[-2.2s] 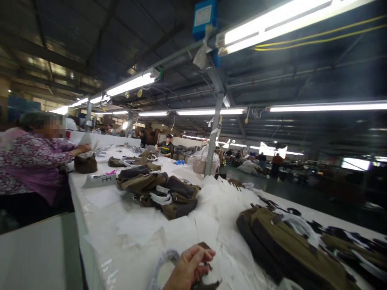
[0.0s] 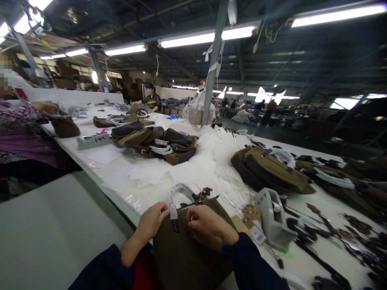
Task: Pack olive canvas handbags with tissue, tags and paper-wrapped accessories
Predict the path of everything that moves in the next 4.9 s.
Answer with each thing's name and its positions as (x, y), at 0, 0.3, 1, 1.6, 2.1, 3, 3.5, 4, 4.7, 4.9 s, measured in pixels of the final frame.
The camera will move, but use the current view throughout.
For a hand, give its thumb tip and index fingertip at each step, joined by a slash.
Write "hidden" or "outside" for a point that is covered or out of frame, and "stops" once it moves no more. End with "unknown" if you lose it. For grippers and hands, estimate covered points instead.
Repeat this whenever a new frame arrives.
kraft paper hang tags: (203, 239) (165, 251) (167, 242) (163, 248) (170, 229) (162, 231) (160, 231) (161, 233) stops
left hand: (168, 209)/(167, 214) (169, 211)/(168, 216) (169, 212)/(167, 216) (168, 227)/(168, 227) (169, 230)/(170, 232) (168, 218)/(167, 219) (169, 217)/(169, 219) (171, 216)/(170, 220) (171, 218)/(169, 218) (172, 218)/(171, 215)
right hand: (190, 224)/(187, 221) (171, 230)/(170, 224) (171, 214)/(171, 216) (175, 206)/(175, 211) (178, 205)/(176, 209) (173, 214)/(174, 218) (173, 219)/(173, 223) stops

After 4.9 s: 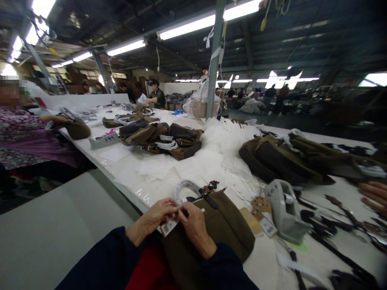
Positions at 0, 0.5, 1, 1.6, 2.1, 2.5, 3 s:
olive canvas handbag with wrapped handles: (206, 238) (206, 238) (206, 238) (206, 238) (206, 238) (203, 240) (205, 227)
kraft paper hang tags: (169, 226) (169, 226) (170, 226) (172, 226) (164, 216) (171, 215) hidden
left hand: (178, 210)/(177, 208) (180, 211)/(178, 211) (182, 211)/(179, 211) (184, 212)/(180, 213) (175, 197)/(173, 200) (184, 193)/(180, 196) (203, 184)/(201, 183)
right hand: (181, 211)/(181, 216) (183, 212)/(182, 216) (183, 211)/(183, 216) (183, 212)/(183, 216) (198, 217)/(195, 213) (200, 215)/(197, 213) (234, 166)/(229, 174)

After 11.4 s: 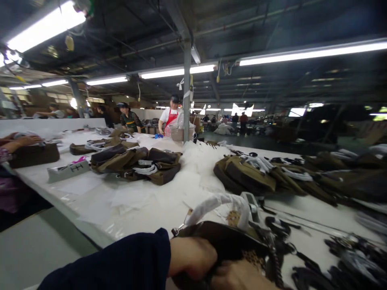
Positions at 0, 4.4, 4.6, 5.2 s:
olive canvas handbag with wrapped handles: (227, 254) (196, 244) (198, 240) (194, 230)
left hand: (201, 276)/(205, 276) (191, 245)/(192, 235) unknown

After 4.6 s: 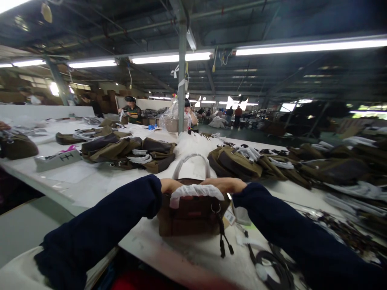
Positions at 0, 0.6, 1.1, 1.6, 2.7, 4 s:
olive canvas handbag with wrapped handles: (192, 211) (189, 205) (188, 204) (190, 205) (190, 206) (191, 212)
brown bag charm with ring and cords: (221, 227) (221, 227) (205, 200) (208, 205) (212, 210) (210, 200)
right hand: (201, 203)/(198, 201) (218, 169)/(215, 169) (207, 203)/(212, 208) (208, 206)/(214, 212) (226, 193)/(225, 192) (221, 201)/(220, 197)

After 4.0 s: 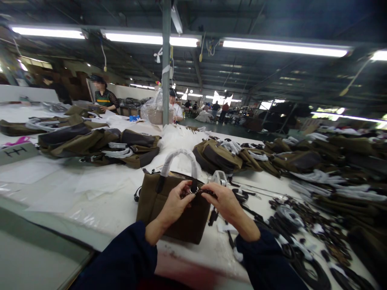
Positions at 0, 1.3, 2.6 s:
left hand: (196, 195)/(195, 184) (189, 197)/(192, 193) (188, 196)/(185, 191)
right hand: (204, 195)/(202, 191) (185, 183)/(187, 185) (197, 169)/(197, 174)

